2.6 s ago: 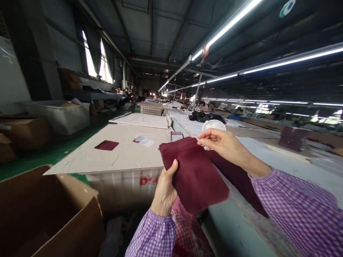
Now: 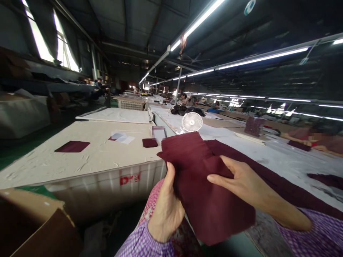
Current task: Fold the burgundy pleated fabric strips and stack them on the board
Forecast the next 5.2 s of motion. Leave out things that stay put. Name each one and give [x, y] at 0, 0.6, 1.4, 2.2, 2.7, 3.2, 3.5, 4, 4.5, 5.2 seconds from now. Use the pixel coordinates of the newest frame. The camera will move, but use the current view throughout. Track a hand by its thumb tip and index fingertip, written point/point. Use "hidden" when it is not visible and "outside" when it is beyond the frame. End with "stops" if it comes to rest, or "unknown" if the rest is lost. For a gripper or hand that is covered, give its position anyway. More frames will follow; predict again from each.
left hand: [174, 162]/[190, 155] [181, 166]/[191, 161] [179, 165]/[190, 160] [196, 180]/[188, 160] [201, 185]/[198, 168] [201, 184]/[197, 169] [199, 183]/[197, 169] [194, 181]/[191, 166] [195, 181]/[192, 167] [200, 187]/[195, 170]
right hand: [207, 174]/[211, 172] [212, 177]/[216, 178] [209, 172]/[200, 164] [210, 170]/[208, 160] [211, 176]/[212, 167] [210, 171]/[213, 169] [213, 171]/[212, 174] [207, 176]/[203, 172] [209, 178]/[206, 167] [213, 178]/[214, 167]

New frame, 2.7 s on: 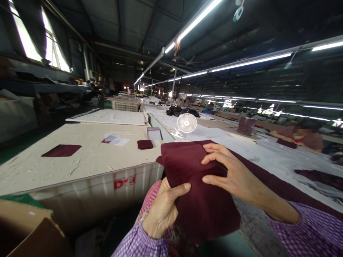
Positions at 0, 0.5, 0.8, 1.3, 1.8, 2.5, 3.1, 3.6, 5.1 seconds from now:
stack of burgundy fabric pieces: [199, 188] [199, 186] [198, 188] [197, 187] [198, 187] [198, 191] [192, 185] [196, 188] [202, 194]
left hand: [194, 186]/[191, 169] [193, 185]/[190, 169] [192, 184]/[190, 170] [187, 181]/[184, 167] [188, 182]/[184, 168] [192, 187]/[187, 171] [187, 181]/[182, 168] [188, 184]/[184, 168] [195, 188]/[190, 175]
right hand: [203, 176]/[204, 167] [203, 171]/[205, 169] [205, 171]/[203, 174] [199, 176]/[196, 172] [201, 178]/[199, 167] [205, 178]/[206, 167] [202, 177]/[205, 171] [201, 180]/[195, 171] [206, 184]/[212, 178]

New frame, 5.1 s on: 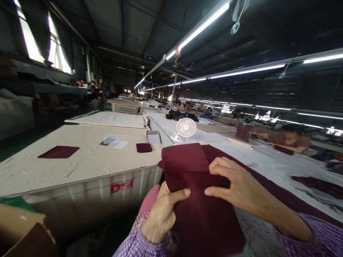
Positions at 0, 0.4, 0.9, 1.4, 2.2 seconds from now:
stack of burgundy fabric pieces: [201, 198] [195, 192] [196, 192] [199, 198] [193, 191]
left hand: [194, 192]/[190, 179] [186, 186]/[182, 171] [186, 187]/[182, 172] [196, 199]/[192, 183] [186, 185]/[180, 174]
right hand: [205, 189]/[211, 182] [200, 185]/[201, 187] [200, 187]/[199, 179] [204, 189]/[201, 174] [195, 180]/[199, 180]

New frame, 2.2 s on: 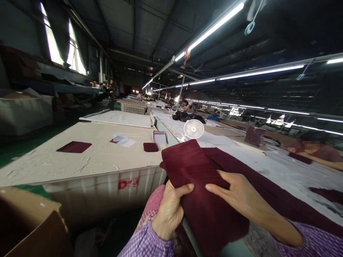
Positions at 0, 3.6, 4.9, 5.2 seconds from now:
stack of burgundy fabric pieces: [204, 194] hidden [162, 169] [193, 186]
fanned batch of burgundy fabric pieces: hidden [233, 186] [238, 197] [238, 197]
right hand: [206, 182]/[209, 183] [228, 178]/[223, 176] [249, 213]/[238, 201] [242, 194]/[231, 186]

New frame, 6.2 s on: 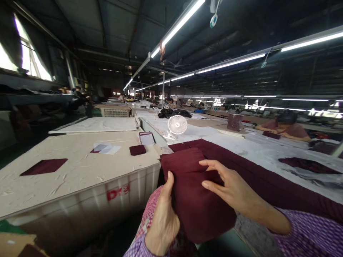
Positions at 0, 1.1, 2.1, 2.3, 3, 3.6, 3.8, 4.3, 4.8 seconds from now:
stack of burgundy fabric pieces: [196, 193] [199, 199] [194, 194] [196, 193] [190, 189] [185, 188] [189, 188] [196, 196] [194, 197]
left hand: [176, 173]/[188, 169] [196, 192]/[194, 182] [189, 188]/[186, 178] [190, 190]/[188, 177] [186, 187]/[184, 180] [179, 181]/[176, 172] [183, 183]/[179, 176] [182, 184]/[178, 169] [185, 187]/[184, 180]
right hand: [204, 180]/[199, 163] [205, 191]/[207, 180] [204, 179]/[209, 183] [204, 178]/[209, 182] [203, 187]/[209, 184] [201, 185]/[219, 192] [200, 181]/[217, 192] [199, 187]/[208, 195] [201, 185]/[200, 172]

